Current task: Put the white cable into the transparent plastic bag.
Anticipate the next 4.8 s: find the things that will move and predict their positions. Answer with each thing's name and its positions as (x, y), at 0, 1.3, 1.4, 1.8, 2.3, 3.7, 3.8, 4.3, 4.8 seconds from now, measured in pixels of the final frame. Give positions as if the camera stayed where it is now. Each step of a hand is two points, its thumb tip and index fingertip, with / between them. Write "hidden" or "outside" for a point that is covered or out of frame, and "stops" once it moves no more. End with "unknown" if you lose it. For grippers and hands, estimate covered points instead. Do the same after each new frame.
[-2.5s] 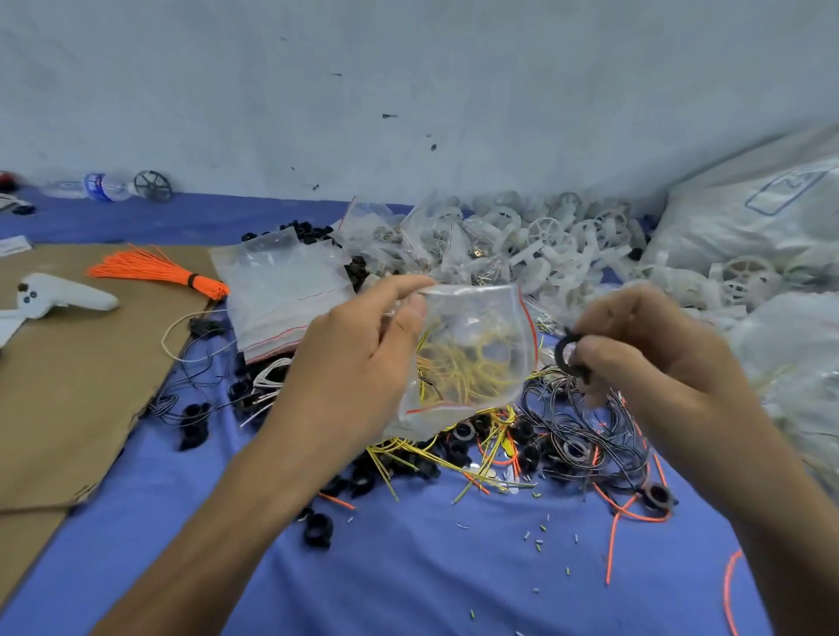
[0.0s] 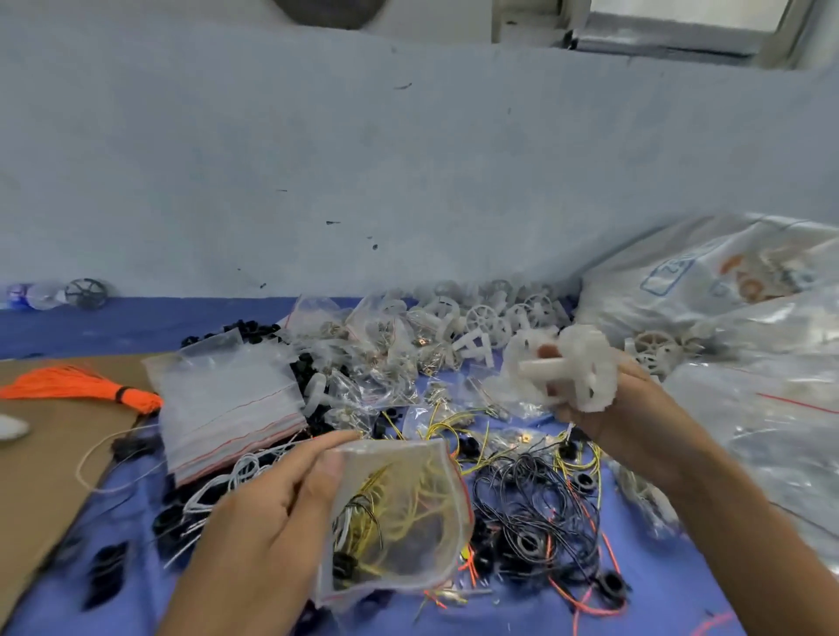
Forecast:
clear zip bag of cables and parts: hidden (400, 567) (410, 571) (408, 599) (389, 570) (389, 549) (391, 556) outside (357, 610)
white plastic spoked wheel: hidden hidden hidden (422, 563) (386, 570) (384, 561) (391, 565) (385, 591) (377, 622)
small packet of metal hardware: hidden hidden hidden hidden hidden (532, 401) (550, 455) (430, 508) hidden
white round plastic housing: hidden (512, 550) (527, 561) hidden hidden hidden hidden hidden hidden

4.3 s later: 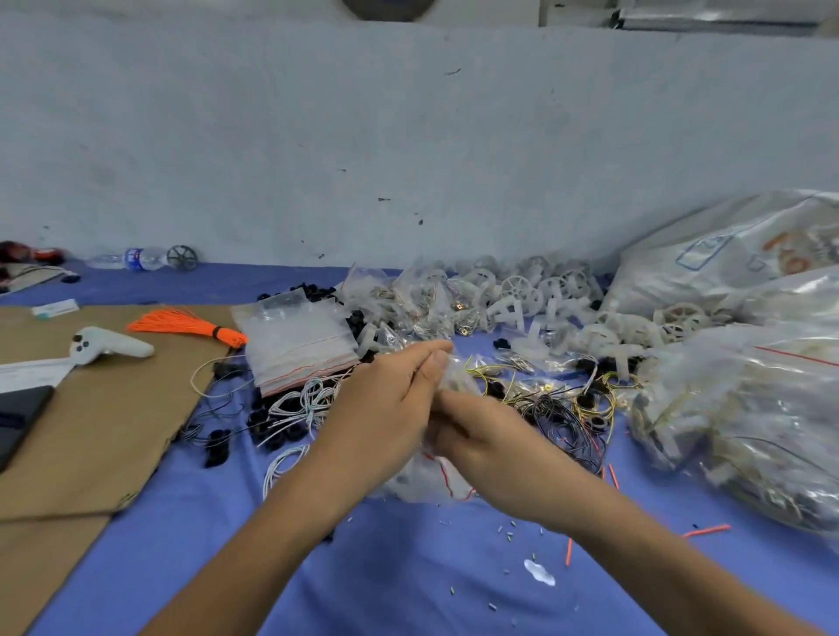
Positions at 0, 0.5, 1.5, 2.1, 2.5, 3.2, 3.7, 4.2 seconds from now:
clear zip bag of cables and parts: (430, 459) (404, 435) (435, 450) (433, 468) (429, 464) (425, 466) (426, 456) (432, 450)
white plastic spoked wheel: (422, 432) (417, 444) (442, 468) hidden hidden (423, 476) (426, 466) (434, 462)
left hand: (441, 352)/(456, 338) (411, 364)/(423, 334) (363, 401)/(366, 395) (393, 409)/(400, 405) (381, 412)/(386, 406) (399, 412)/(399, 403) (387, 408)/(386, 406) (394, 405)/(393, 393)
right hand: (436, 422)/(424, 436) (448, 396)/(453, 352) (501, 371)/(484, 353) (395, 419)/(393, 378) (398, 408)/(402, 401) (409, 404)/(416, 404) (449, 394)/(455, 399) (483, 383)/(497, 391)

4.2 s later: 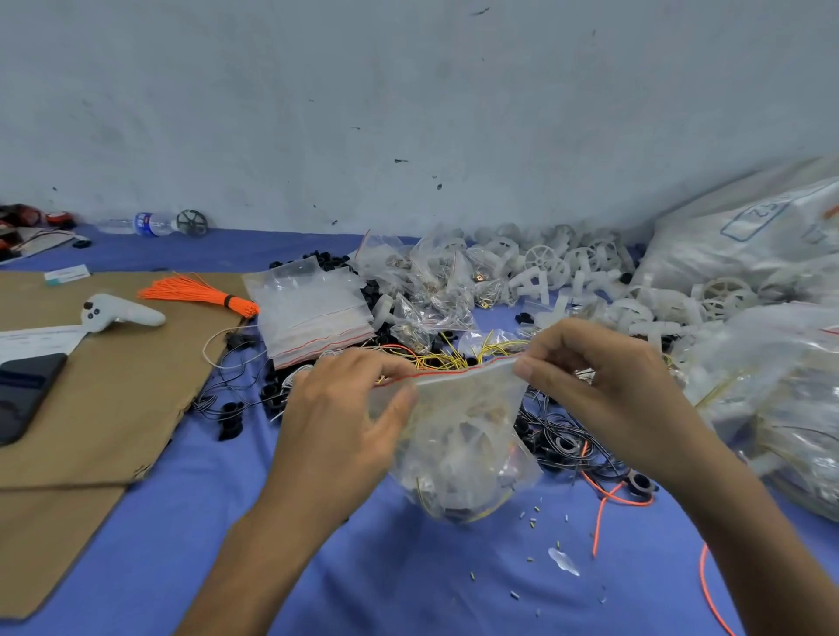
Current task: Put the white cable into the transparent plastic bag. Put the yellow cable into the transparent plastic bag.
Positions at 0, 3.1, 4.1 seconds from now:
clear zip bag with red seal: hidden (314, 310) (357, 297)

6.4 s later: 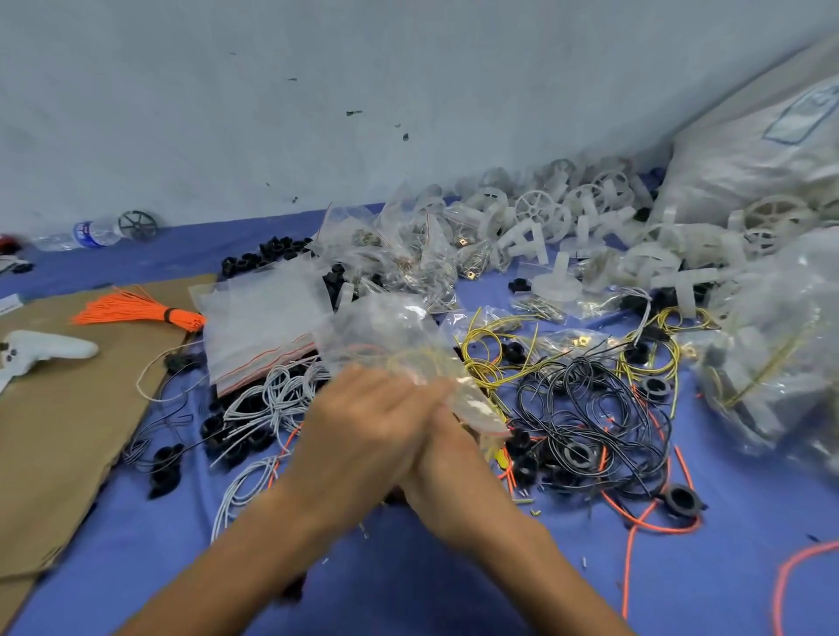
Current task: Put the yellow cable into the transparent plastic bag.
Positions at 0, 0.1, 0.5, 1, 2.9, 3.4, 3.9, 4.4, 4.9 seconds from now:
clear zip bag with red seal: (400, 351) (407, 340) (397, 346) (413, 301) (410, 346) (407, 301) (414, 299) (412, 303) (429, 312)
coiled yellow cable: (492, 348) (492, 348) (499, 347) (556, 314) hidden (414, 327) (415, 324) (422, 320) (413, 326)
left hand: (425, 399)/(442, 380) (372, 355)/(394, 331) (374, 348)/(380, 326) (379, 267)/(388, 253) (384, 276)/(396, 253) (360, 262)/(371, 248) (364, 267)/(375, 250) (364, 264)/(375, 249) (390, 277)/(406, 258)

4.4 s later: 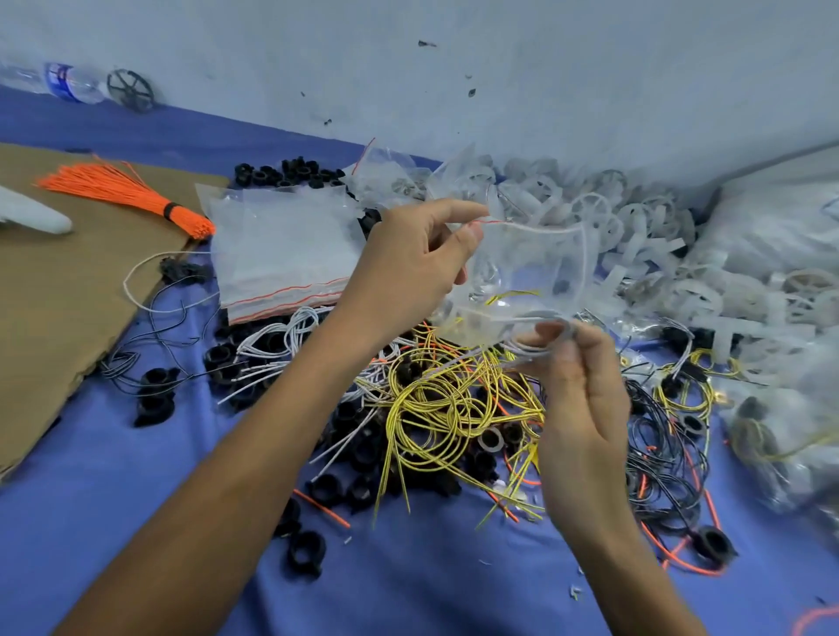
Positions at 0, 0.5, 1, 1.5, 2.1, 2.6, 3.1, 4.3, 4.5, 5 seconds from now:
clear zip bag with red seal: (518, 282) (543, 298) (509, 303) (541, 302) (542, 307) (537, 319) (547, 318) (545, 325) (515, 334) (512, 307)
coiled yellow cable: (505, 302) (497, 306) (489, 311) (519, 317) (518, 318) (530, 326) (528, 329) (514, 325) stops
coiled white cable: (524, 338) (522, 336) (520, 335) (518, 333) (539, 341) (537, 349) (544, 347) hidden hidden hidden
black plastic ring: hidden hidden hidden hidden (665, 474) (603, 331) (488, 326) hidden hidden (482, 322)
coiled black cable: hidden hidden hidden (617, 411) (617, 411) (617, 411) (617, 411) (592, 330) (545, 319) (506, 307)
left hand: (475, 221)/(487, 208) (507, 245)/(527, 229) (501, 232)/(520, 220) (507, 241)/(524, 224) (509, 246)/(526, 231) (522, 261)/(540, 239) (519, 253)/(538, 240) (525, 261)/(540, 244) (527, 265)/(543, 248) (517, 248)/(535, 235)
right hand: (557, 338)/(529, 331) (490, 284)/(480, 288) (518, 290)/(506, 301) (642, 470)/(636, 471) (667, 476)/(682, 465) (600, 347)/(600, 314) (623, 363)/(615, 364) (590, 325)/(581, 338) (513, 279)/(488, 264) (511, 281)/(511, 274)

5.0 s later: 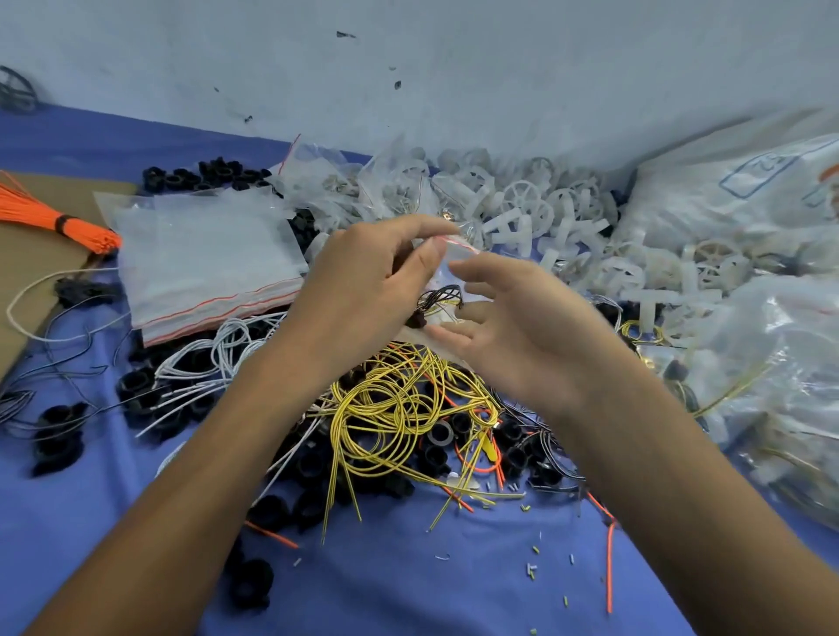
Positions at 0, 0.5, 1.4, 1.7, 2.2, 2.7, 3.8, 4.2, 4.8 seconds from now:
clear zip bag with red seal: (443, 299) (464, 305) (471, 313) (473, 325) (466, 339) (472, 342) (457, 327) (453, 331) (445, 328)
coiled yellow cable: (443, 312) (457, 318) (455, 330) (452, 336) (453, 353) (463, 377) (446, 351) (438, 358) (431, 356)
coiled black cable: (439, 299) (447, 301) (450, 307) (455, 313) (452, 338) hidden hidden hidden hidden
white plastic spoked wheel: hidden hidden (574, 198) (532, 320) (576, 365) (473, 332) (433, 311) (429, 317) (422, 313)
white round plastic housing: hidden hidden (605, 274) (681, 431) hidden hidden hidden hidden hidden
left hand: (441, 238)/(459, 224) (431, 235)/(453, 219) (446, 245)/(457, 224) (462, 256)/(464, 254) (459, 256)/(466, 252) (468, 257)/(478, 253) (447, 237)/(462, 233) (440, 238)/(454, 235) (433, 237)/(447, 234)
right hand: (440, 273)/(441, 265) (557, 238)/(564, 226) (587, 207)/(582, 218) (573, 336)/(554, 343) (539, 339)/(511, 336) (510, 333)/(481, 322) (516, 240)/(474, 237) (379, 209)/(371, 208) (404, 197)/(403, 205)

